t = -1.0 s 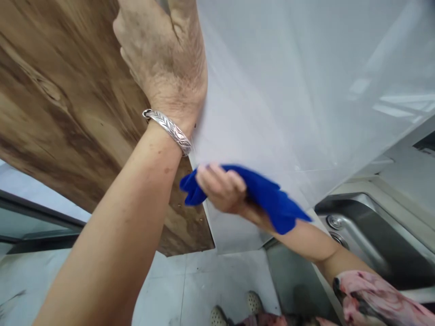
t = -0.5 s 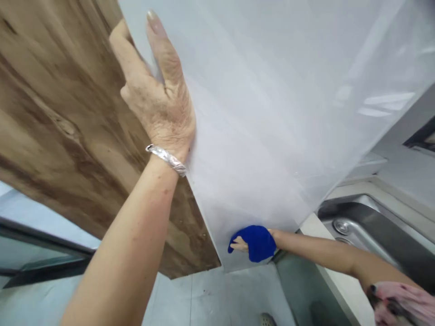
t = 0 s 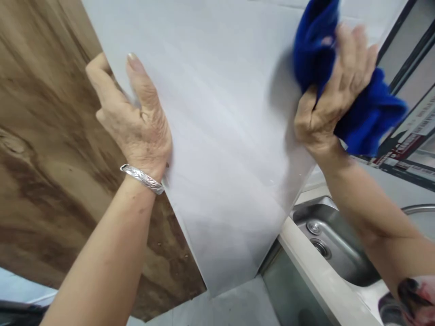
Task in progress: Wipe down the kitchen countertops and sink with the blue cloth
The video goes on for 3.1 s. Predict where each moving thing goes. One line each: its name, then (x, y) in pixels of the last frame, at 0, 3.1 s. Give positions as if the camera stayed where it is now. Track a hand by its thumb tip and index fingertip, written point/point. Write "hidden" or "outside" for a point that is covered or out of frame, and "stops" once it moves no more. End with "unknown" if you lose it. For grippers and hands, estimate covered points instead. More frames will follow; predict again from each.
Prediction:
blue cloth: (347, 86) (235, 277)
left hand: (128, 63)/(120, 69) (222, 278)/(222, 270)
right hand: (306, 97)/(318, 55) (252, 263)/(249, 253)

